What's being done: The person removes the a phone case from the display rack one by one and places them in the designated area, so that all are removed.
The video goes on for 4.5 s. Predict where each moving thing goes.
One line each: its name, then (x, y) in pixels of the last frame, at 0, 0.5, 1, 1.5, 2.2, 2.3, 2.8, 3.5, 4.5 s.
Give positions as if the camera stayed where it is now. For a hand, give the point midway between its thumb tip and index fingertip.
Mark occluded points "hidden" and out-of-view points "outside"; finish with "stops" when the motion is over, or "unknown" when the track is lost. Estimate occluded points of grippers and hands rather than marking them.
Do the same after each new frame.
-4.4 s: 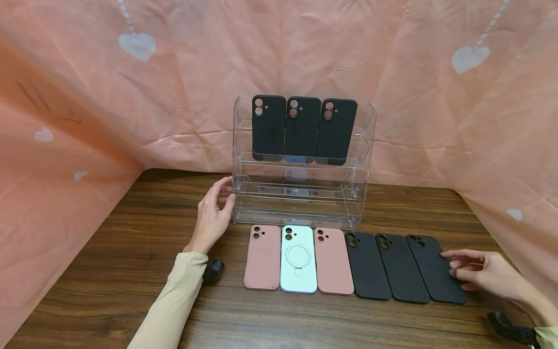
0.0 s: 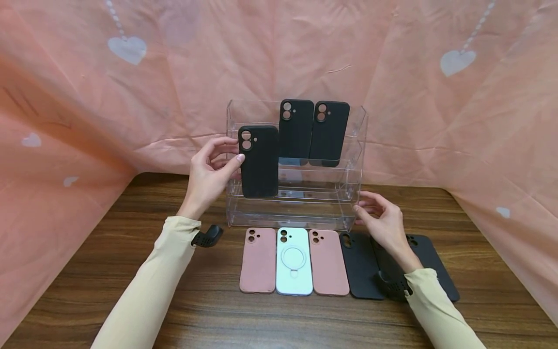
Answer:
black phone case: (259, 161) (253, 184) (245, 209) (236, 229) (219, 248) (219, 251) (223, 258) stops
left hand: (245, 149) (240, 171) (233, 194) (226, 213) (213, 228) (213, 230) (220, 237) (222, 242) (247, 188)

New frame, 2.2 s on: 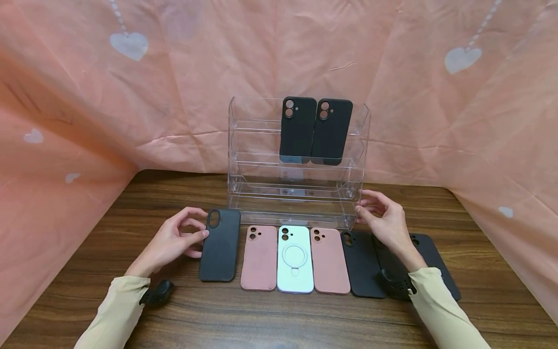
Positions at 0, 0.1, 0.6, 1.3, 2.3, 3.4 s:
black phone case: (221, 245) (220, 248) (225, 256) stops
left hand: (214, 225) (214, 228) (222, 235) (224, 239) (248, 186) (282, 135)

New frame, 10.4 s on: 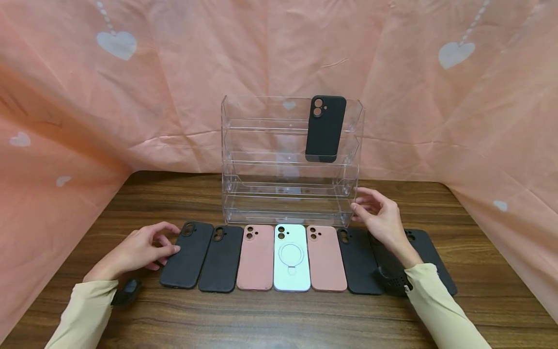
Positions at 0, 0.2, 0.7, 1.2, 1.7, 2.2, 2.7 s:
left hand: (187, 242) (187, 244) (187, 237) (208, 221) (234, 203) (258, 182) (279, 159)

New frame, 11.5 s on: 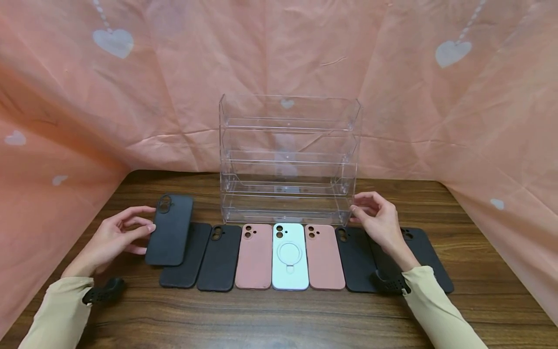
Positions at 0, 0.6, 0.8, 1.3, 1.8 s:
black phone case: (170, 230) (150, 245) (151, 249) (152, 252) (152, 253)
left hand: (161, 219) (143, 231) (146, 233) (149, 239) (151, 241)

